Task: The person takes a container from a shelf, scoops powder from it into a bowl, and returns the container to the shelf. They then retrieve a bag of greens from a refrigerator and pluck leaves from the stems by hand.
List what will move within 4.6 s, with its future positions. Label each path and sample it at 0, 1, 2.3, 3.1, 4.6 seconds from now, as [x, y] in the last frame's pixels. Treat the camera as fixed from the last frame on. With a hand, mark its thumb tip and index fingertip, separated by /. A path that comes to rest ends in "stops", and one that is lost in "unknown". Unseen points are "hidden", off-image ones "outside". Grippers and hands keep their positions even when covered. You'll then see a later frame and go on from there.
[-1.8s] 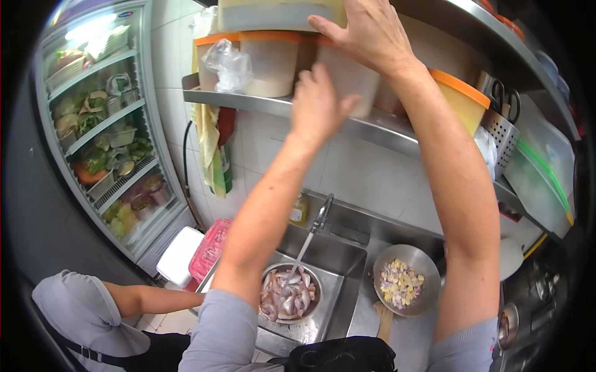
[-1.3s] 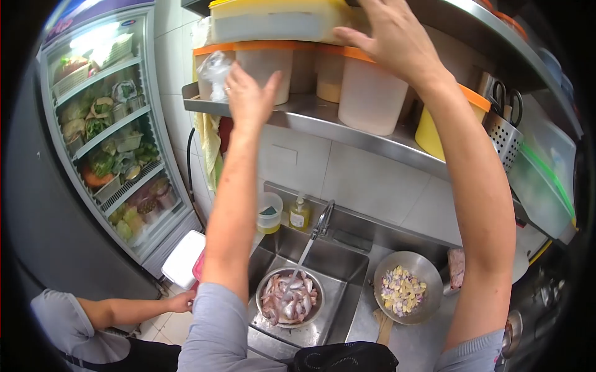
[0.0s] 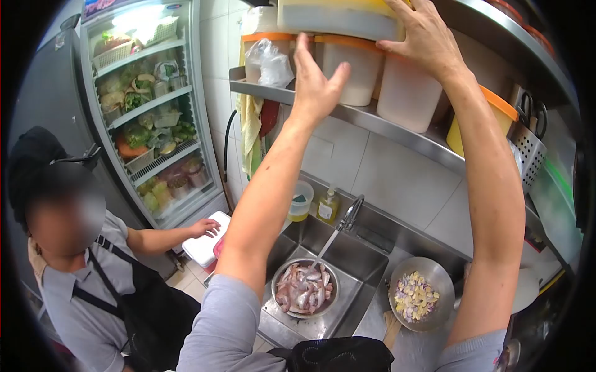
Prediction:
long plastic box with yellow lid: [343, 17] [397, 28] stops
orange-lidded translucent tub: [266, 58] [266, 58] [266, 58] [266, 58] [264, 38]
plastic-wrapped white packet: [261, 20] [261, 20] [306, 15] [321, 21] hidden
left hand: [344, 65]/[300, 34] [275, 64]/[251, 51] [295, 5]/outside [259, 14]/[240, 7] [258, 20]/[246, 17]
right hand: [389, 40]/outside [329, 88]/[327, 67] [279, 91]/[283, 71] [277, 87]/[290, 82] outside

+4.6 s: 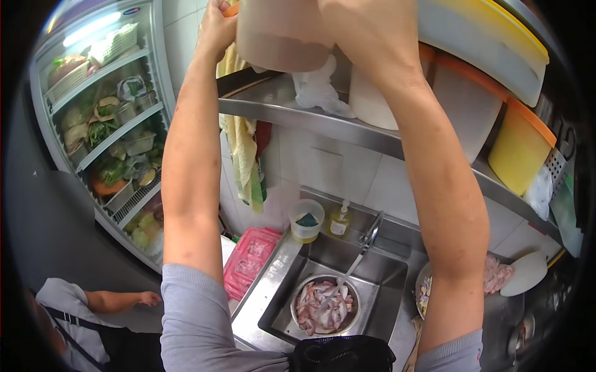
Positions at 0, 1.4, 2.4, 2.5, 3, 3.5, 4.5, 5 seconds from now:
round plastic tub of brown powder: [231, 13] outside hidden hidden hidden hidden hidden hidden
round orange lid: [230, 9] [505, 370] hidden hidden hidden hidden hidden hidden
left hand: [247, 9]/[227, 7] outside/[347, 347] unknown
right hand: outside outside/[531, 304] unknown

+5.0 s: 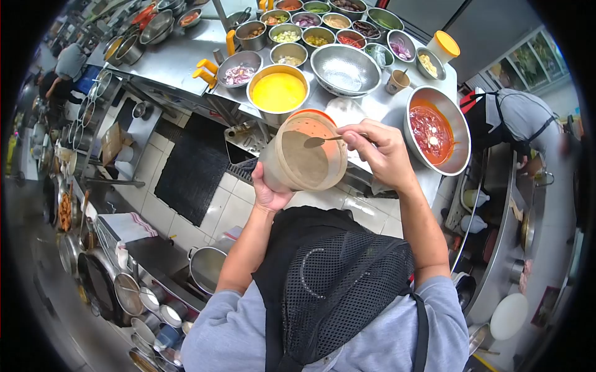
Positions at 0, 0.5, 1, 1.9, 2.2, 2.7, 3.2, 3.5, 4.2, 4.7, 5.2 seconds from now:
round plastic tub of brown powder: [309, 175] [371, 197] [391, 215] [423, 196] [424, 198] [417, 195] [406, 206] [399, 216] [402, 222] [400, 232] [409, 236]
round orange lid: [311, 132] [374, 164] [399, 189] [426, 170] [427, 172] [419, 172] [408, 184] [400, 195] [405, 201] [403, 212] [419, 217]
metal spoon: [326, 140] [408, 190] [432, 202] [455, 181] [457, 179] [459, 159] [448, 130] [455, 124] [458, 123] [458, 121] [446, 228]
right hand: [347, 137]/[343, 131] [421, 170]/[411, 174] [453, 182]/[447, 188] [468, 160]/[464, 165] [469, 158]/[466, 164] [473, 145]/[470, 149] [463, 121]/[457, 124] [470, 118]/[463, 121] [473, 116]/[469, 120] [473, 116]/[468, 118] [465, 214]/[457, 213]

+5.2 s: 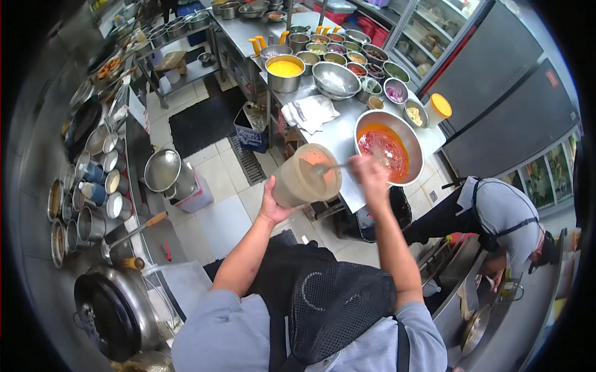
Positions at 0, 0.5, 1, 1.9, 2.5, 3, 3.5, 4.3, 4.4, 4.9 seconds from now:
round plastic tub of brown powder: [304, 178] [306, 202] [403, 256] [455, 285] [487, 270] [497, 258] [505, 214] [528, 174] [527, 168] [519, 115]
round orange lid: [319, 163] [324, 190] [416, 268] [473, 295] [499, 285] [512, 266] [517, 216] [539, 172] [539, 165] [527, 111]
metal spoon: [333, 166] [315, 211] [404, 266] hidden hidden hidden hidden hidden hidden hidden
left hand: [269, 173]/[296, 169] [272, 190]/[302, 191] [390, 239]/[407, 252] [455, 263]/[454, 280] [489, 243]/[486, 254] [492, 233]/[491, 241] [494, 191]/[502, 207] [520, 180]/[517, 157] [520, 169]/[515, 151] [514, 113]/[507, 104]
right hand: [356, 158]/[352, 161] [322, 207]/[321, 205] [426, 269]/[418, 256] [456, 298]/[486, 283] [481, 291]/[506, 276] [497, 276]/[519, 258] [506, 228]/[522, 209] [533, 181]/[542, 166] [533, 172]/[541, 159] [525, 117]/[532, 116]

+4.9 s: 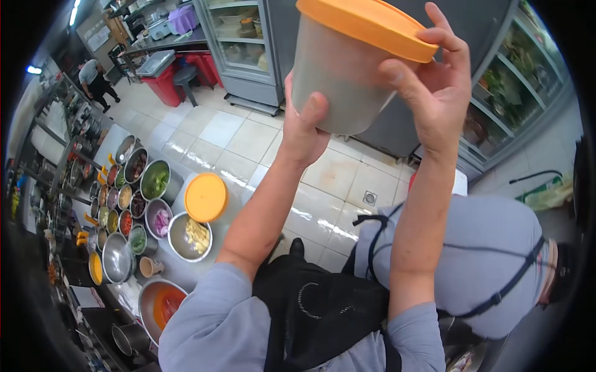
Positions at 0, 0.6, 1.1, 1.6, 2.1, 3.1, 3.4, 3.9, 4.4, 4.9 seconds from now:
round plastic tub of brown powder: [349, 73] [332, 40] [405, 33] [488, 64] [535, 95] hidden hidden hidden hidden hidden
round orange lid: [369, 25] [337, 15] [406, 25] [491, 60] [542, 87] hidden hidden hidden hidden hidden
left hand: [315, 96]/[311, 58] [326, 60]/[311, 45] [391, 46]/[381, 16] [478, 72]/[484, 50] [535, 87]/[541, 82] unknown
right hand: [369, 72]/[421, 24] [349, 31]/[367, 15] [405, 36]/[425, 30] [480, 66]/[496, 62] [566, 145]/[575, 158] unknown

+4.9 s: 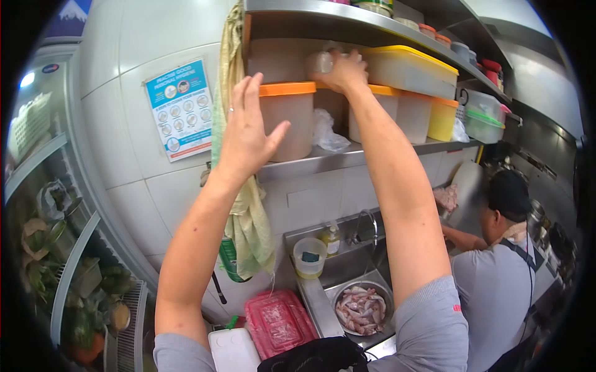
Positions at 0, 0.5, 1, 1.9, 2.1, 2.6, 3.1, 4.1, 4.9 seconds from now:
long plastic box with yellow lid: [413, 71] [413, 71] [400, 67] hidden hidden hidden hidden hidden hidden
plastic-wrapped white packet: [328, 63] [282, 67] stops
glass refrigerator door: [65, 246] [65, 246] [65, 246] [65, 246] [65, 246] [65, 246] [83, 293] [119, 217] [132, 219]
left hand: [284, 120]/[259, 73] [284, 140]/[254, 95] [328, 156]/[335, 126] [257, 277]/[232, 255] [165, 349]/[151, 348] unknown
right hand: [316, 73]/[333, 47] [280, 43]/[299, 29] [405, 84]/[404, 40] [380, 66]/[425, 27] [269, 244]/[263, 208] [79, 352]/[68, 348] unknown

